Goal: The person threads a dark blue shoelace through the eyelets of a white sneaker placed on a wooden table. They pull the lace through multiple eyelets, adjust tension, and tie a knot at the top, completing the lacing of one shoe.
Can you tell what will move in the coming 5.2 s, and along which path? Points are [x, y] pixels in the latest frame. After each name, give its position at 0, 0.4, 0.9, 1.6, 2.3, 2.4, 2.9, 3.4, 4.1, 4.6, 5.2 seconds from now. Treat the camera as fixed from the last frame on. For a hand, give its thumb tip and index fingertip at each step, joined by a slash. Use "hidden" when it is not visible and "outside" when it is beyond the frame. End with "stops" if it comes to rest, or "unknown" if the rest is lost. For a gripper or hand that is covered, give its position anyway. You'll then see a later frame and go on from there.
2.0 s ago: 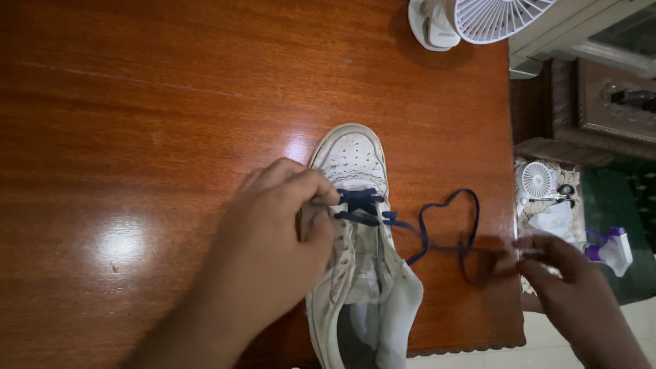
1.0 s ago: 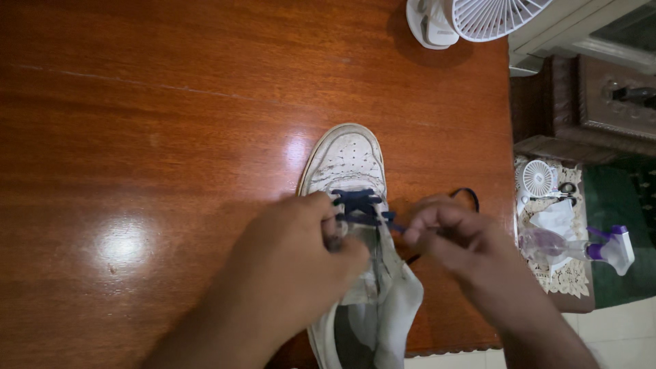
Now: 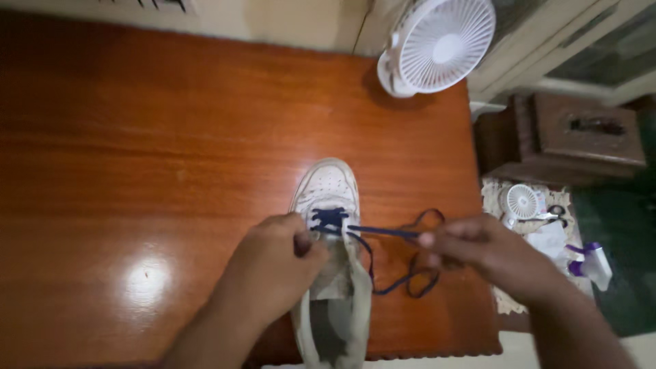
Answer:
white sneaker: [331, 261] [333, 299] [330, 285] [319, 290] [325, 288] [327, 289] [328, 298] [339, 279] [337, 266] [338, 259] [338, 258]
dark blue shoelace: [359, 230] [362, 251] [393, 262] [354, 232] [418, 298] [422, 303] [379, 281] [341, 231] [330, 220] stops
left hand: [321, 246]/[303, 244] [330, 272]/[311, 239] [306, 286]/[292, 253] [300, 285]/[287, 259] [315, 269]/[294, 254] [318, 269]/[297, 252] [308, 267]/[297, 264] [308, 255]/[305, 253] [304, 244]/[303, 247] stops
right hand: [425, 238]/[434, 266] [518, 255]/[516, 277] outside outside outside outside [478, 192]/[452, 186] [362, 224]/[356, 230] [327, 233]/[327, 237] [329, 237]/[322, 229] [331, 236]/[336, 227]

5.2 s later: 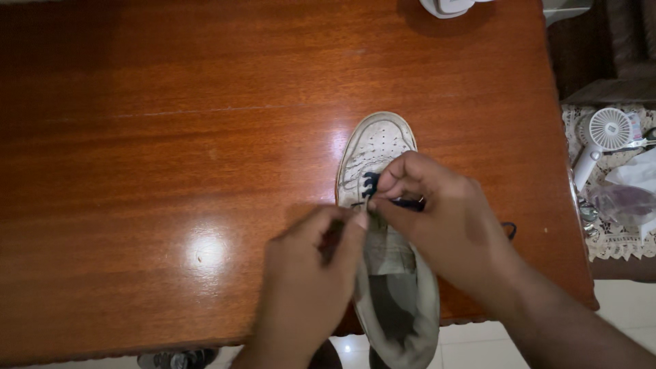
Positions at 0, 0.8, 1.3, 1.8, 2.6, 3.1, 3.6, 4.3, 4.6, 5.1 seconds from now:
dark blue shoelace: [371, 189] [382, 193] [386, 193] [384, 192] [386, 192] [386, 193] [382, 193] [381, 193] [380, 192] [386, 191]
left hand: [351, 220]/[352, 221] [346, 210]/[353, 214] [308, 206]/[315, 220] [361, 218]/[358, 199] [358, 221]/[354, 219] [304, 206]/[301, 221] [237, 195]/[238, 220] [181, 204]/[178, 235] [182, 217]/[175, 226] [353, 209]/[348, 204]
right hand: [377, 208]/[382, 197] [410, 201]/[392, 168] [412, 194]/[395, 165] [416, 200]/[395, 170] [409, 205]/[389, 174] [419, 208]/[401, 185] [435, 203]/[417, 181] [435, 199]/[420, 182] [439, 199]/[423, 183] [445, 202]/[430, 181]

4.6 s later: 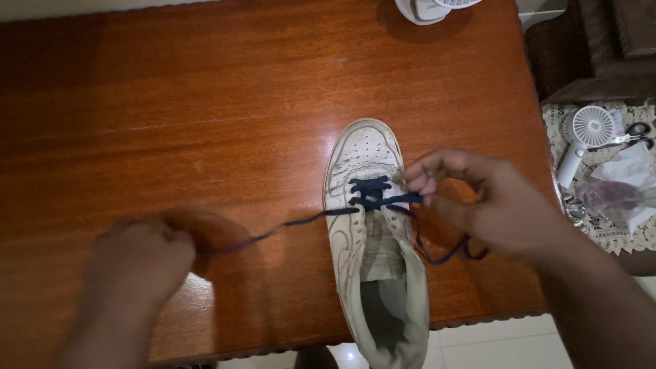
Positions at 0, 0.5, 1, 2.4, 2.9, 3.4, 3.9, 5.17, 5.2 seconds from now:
dark blue shoelace: [370, 198] [375, 197] [370, 200] [370, 200] [372, 202] [371, 212] [371, 206] [359, 237] [358, 242]
left hand: [175, 230]/[168, 239] [343, 216]/[339, 211] [293, 220]/[292, 234] [232, 251]/[231, 268] [236, 250]/[233, 270] [309, 250]/[332, 259] [299, 211]/[306, 217] outside outside
right hand: [427, 203]/[411, 187] [433, 206]/[418, 185] [433, 210]/[414, 178] [402, 227]/[401, 194] [431, 212]/[422, 184] [415, 253]/[417, 240] [400, 272]/[411, 239] [410, 263]/[398, 240] [405, 263]/[396, 239]

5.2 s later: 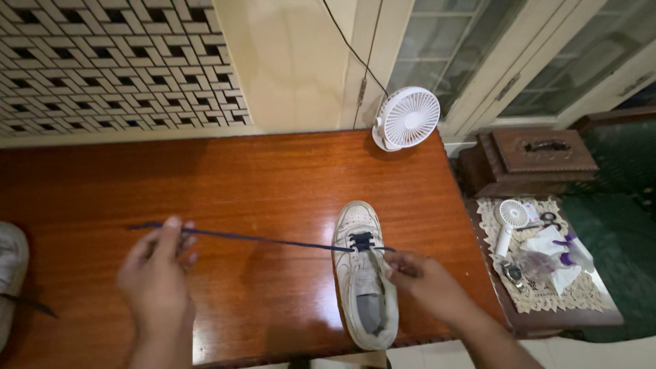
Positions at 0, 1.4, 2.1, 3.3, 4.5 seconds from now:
dark blue shoelace: [357, 244] [364, 254] [369, 262] [401, 283] [375, 227]
left hand: [172, 223]/[177, 225] [353, 229]/[355, 208] [395, 201]/[391, 199] [459, 112]/[471, 115] [352, 199]/[349, 209]
right hand: [385, 269]/[380, 259] [381, 159]/[380, 162] [460, 143]/[435, 141] [515, 100]/[491, 72] [433, 211]/[422, 203]

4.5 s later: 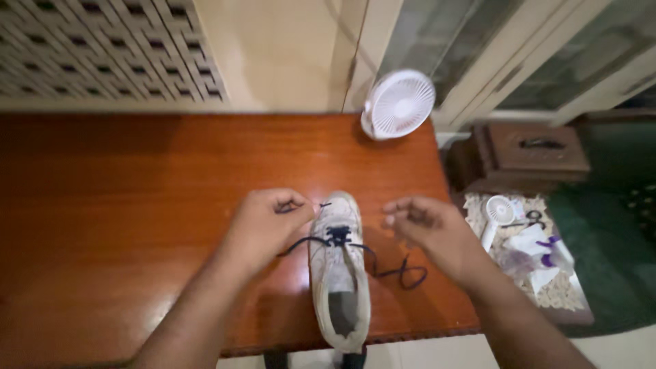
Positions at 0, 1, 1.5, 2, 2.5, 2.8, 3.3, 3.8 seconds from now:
dark blue shoelace: [338, 238] [316, 211] [311, 220] stops
left hand: [315, 209]/[313, 219] [317, 226]/[313, 228] [305, 233]/[302, 237] [308, 236]/[305, 239] [308, 237]/[304, 241] [307, 236]/[304, 240] [307, 239]/[302, 243] [310, 238]/[307, 240]
right hand: [397, 222]/[388, 214] [367, 248]/[367, 243] [379, 253]/[379, 254] [380, 245]/[377, 258] [381, 243]/[377, 256] [380, 243]/[377, 259] [376, 241]/[371, 256] [346, 293]/[341, 265]

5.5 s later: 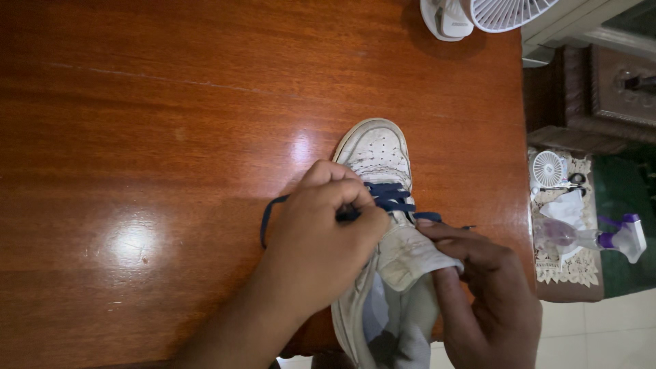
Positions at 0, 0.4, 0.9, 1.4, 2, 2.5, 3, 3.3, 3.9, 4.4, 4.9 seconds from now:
left hand: [380, 216]/[368, 221] [389, 206]/[371, 213] [388, 209]/[379, 208] [386, 212]/[377, 222] [383, 234]/[383, 227] [386, 227]/[388, 225] [384, 229]/[382, 228] [384, 226]/[376, 220] [383, 224]/[380, 221] [385, 222]/[380, 221] [392, 221]/[387, 218]
right hand: [440, 264]/[449, 249] [441, 265]/[450, 247] [439, 266]/[450, 249] [439, 267]/[450, 253] [435, 268]/[449, 256] [415, 257]/[427, 242] [413, 251]/[427, 243] [409, 250]/[425, 245] [421, 256]/[430, 248] stops

